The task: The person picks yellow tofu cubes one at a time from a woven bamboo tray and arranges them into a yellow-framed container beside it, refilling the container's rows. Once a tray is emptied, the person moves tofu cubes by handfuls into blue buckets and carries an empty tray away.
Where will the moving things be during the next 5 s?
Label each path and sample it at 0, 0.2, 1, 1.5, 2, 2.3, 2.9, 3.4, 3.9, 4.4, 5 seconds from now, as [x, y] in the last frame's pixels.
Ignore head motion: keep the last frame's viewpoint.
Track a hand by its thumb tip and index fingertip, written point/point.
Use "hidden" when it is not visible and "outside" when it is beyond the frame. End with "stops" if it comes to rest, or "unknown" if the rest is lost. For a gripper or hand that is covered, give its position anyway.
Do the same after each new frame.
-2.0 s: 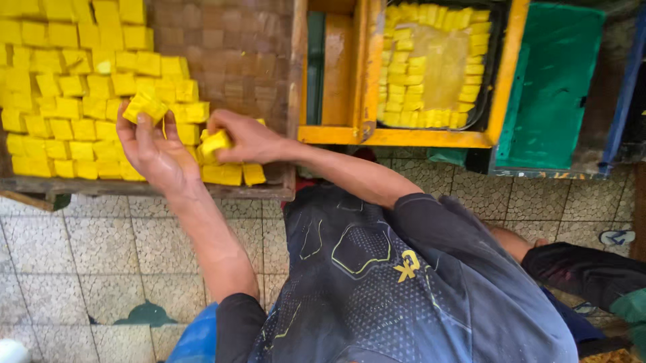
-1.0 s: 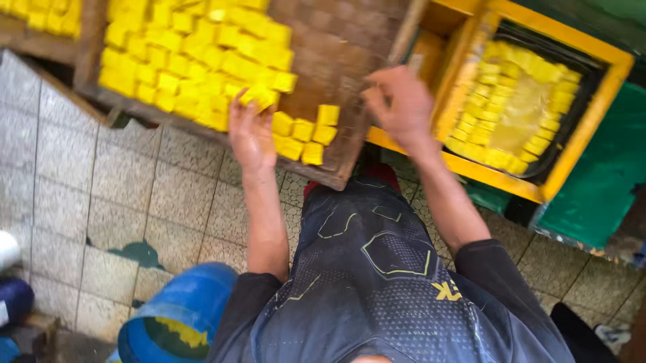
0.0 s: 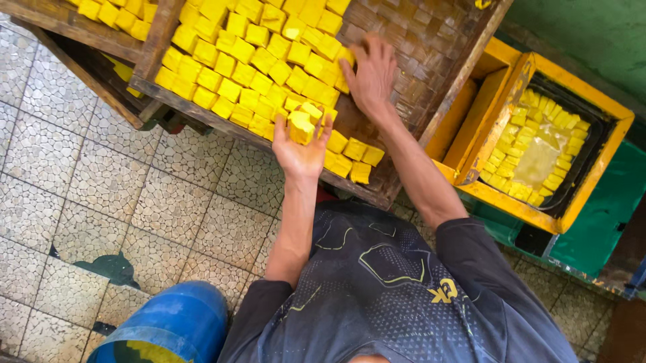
handful of yellow tofu cubes: [302, 125] [297, 124] [308, 116] [521, 158] [530, 147] [530, 147] hidden hidden hidden hidden hidden
handful of yellow tofu cubes: [363, 153] [363, 153] [363, 153] [363, 153] [363, 153] [361, 159] [340, 152] [557, 142] [535, 140] hidden hidden
left hand: [278, 118]/[298, 107] [279, 117]/[291, 103] [272, 111]/[293, 95] [438, 149]/[451, 135] [345, 135]/[347, 118] [346, 162]/[353, 146] [303, 137]/[329, 126] [415, 159]/[424, 148] [390, 153]/[399, 146] [353, 140]/[364, 133] [296, 145]/[302, 135]
right hand: [339, 65]/[348, 48] [343, 78]/[353, 65] [317, 144]/[319, 101] [505, 155]/[532, 138] [466, 141]/[468, 135] [364, 169]/[366, 154] [333, 173]/[353, 133] [538, 142]/[566, 130] [523, 137]/[539, 120] [479, 83]/[493, 70] unknown

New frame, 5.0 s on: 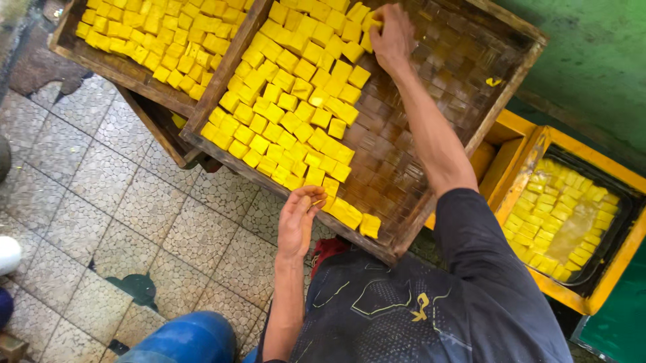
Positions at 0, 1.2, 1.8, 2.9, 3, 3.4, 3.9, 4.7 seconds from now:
handful of yellow tofu cubes: hidden [321, 117] [295, 122] [580, 247] [569, 239] [571, 233] [571, 233] hidden
handful of yellow tofu cubes: hidden hidden hidden hidden hidden [345, 79] [338, 73] [507, 185]
left hand: [306, 197]/[313, 188] [310, 110]/[325, 106] [285, 119]/[302, 107] [408, 194]/[412, 170] [394, 188]/[398, 167] [300, 97]/[300, 82] [320, 72]/[323, 51] [405, 187]/[418, 168]

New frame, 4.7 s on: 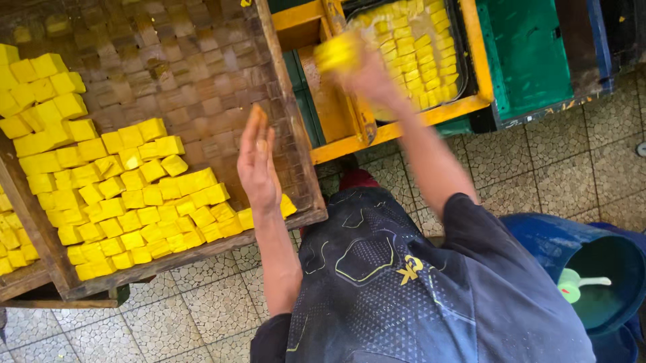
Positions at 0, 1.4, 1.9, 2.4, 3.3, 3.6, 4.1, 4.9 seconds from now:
handful of yellow tofu cubes: [152, 129] [140, 130] [144, 132] [98, 149] [128, 233] [121, 234] [121, 232] [369, 75]
small stack of yellow tofu cubes: hidden hidden hidden hidden [141, 133] [140, 144] [128, 183] hidden
left hand: [254, 142]/[252, 115] [177, 238]/[175, 232] [177, 202]/[172, 196] [146, 197]/[143, 190] [147, 220]/[144, 207] [139, 225]/[138, 204] [133, 236]/[130, 212] [282, 135]/[294, 102]
right hand: [325, 76]/[349, 31] [176, 122]/[167, 102] [177, 123]/[170, 106] [145, 141]/[129, 118] [138, 130]/[128, 120] [144, 149]/[133, 131] [135, 193]/[111, 164] [355, 76]/[368, 42]

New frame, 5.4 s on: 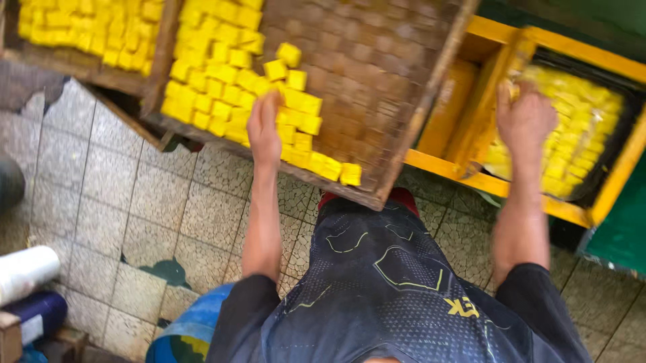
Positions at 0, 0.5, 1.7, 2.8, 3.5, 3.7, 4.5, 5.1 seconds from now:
handful of yellow tofu cubes: [287, 63] [252, 47] [229, 79] hidden hidden hidden hidden hidden
handful of yellow tofu cubes: hidden hidden hidden outside outside outside outside [141, 17]
left hand: [273, 99]/[282, 87] [264, 65]/[256, 42] [204, 81]/[228, 58] [228, 126]/[242, 111] [191, 69]/[203, 60] [202, 24]/[214, 17] outside [160, 10]/outside
right hand: [486, 95]/[502, 91] [289, 87]/[288, 72] [243, 115]/[250, 77] [528, 58]/[539, 67] outside outside outside outside

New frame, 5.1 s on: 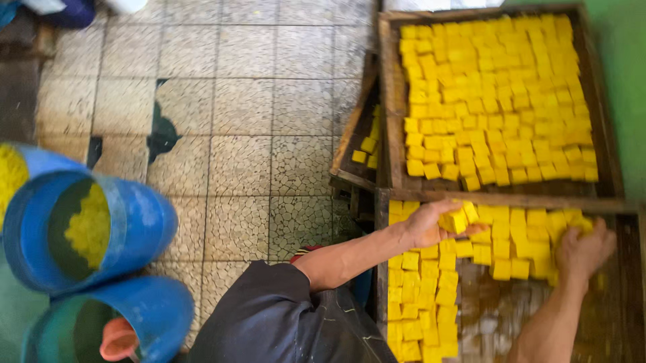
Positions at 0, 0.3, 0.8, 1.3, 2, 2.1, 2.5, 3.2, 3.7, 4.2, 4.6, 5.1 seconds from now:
handful of yellow tofu cubes: [458, 217] [467, 226] [503, 335] outside outside hidden hidden hidden hidden hidden hidden hidden
small stack of yellow tofu cubes: [577, 226] [538, 262] hidden hidden hidden hidden hidden hidden hidden hidden hidden hidden
handful of yellow tofu cubes: hidden hidden hidden hidden hidden hidden hidden hidden [550, 308] [572, 257] [488, 250] [448, 235]
left hand: [457, 200]/[475, 208] [454, 204]/[470, 213] [471, 267]/[494, 298] outside [415, 240]/[423, 243] [433, 236]/[440, 240] [450, 239]/[457, 240] [451, 235]/[458, 236] [444, 263]/[453, 265] [489, 246]/[492, 251] [487, 231]/[492, 235] [446, 216]/[459, 225]
right hand: [584, 224]/[608, 216] [529, 261]/[554, 251] [464, 339]/[491, 344] outside outside outside outside [529, 316]/[535, 319] [537, 292]/[552, 298] [550, 248]/[573, 253] [534, 243]/[552, 234] [527, 242]/[558, 245]

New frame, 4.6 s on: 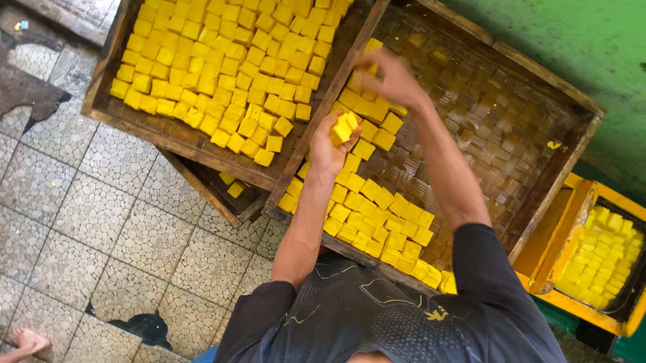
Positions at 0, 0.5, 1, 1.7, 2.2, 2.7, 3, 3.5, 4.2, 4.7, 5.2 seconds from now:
handful of yellow tofu cubes: [344, 127] [312, 148] [390, 210] [521, 268] [605, 274] outside [640, 237] outside stops
handful of yellow tofu cubes: hidden hidden hidden hidden [565, 275] [567, 263] [473, 242] [389, 203] [358, 150] [347, 169] [338, 168]
pair of yellow tofu cubes: hidden hidden hidden hidden hidden hidden hidden [398, 92] [398, 92] [381, 82] [365, 86]
left hand: [332, 114]/[341, 108] [302, 142]/[319, 131] [401, 179]/[421, 180] [523, 237]/[550, 243] [575, 263]/[581, 254] [577, 257]/[577, 247] [475, 237]/[475, 223] [392, 205]/[390, 196] [339, 137]/[351, 130] [328, 163]/[343, 153] [309, 165]/[329, 151]
right hand: [357, 84]/[358, 61] [348, 95]/[361, 71] [538, 197]/[524, 182] [519, 270]/[566, 258] [614, 273]/[636, 271] outside [645, 228]/[641, 230] [453, 125]/[462, 108] [381, 135]/[385, 117] [381, 88]/[392, 70] [357, 99]/[366, 73]

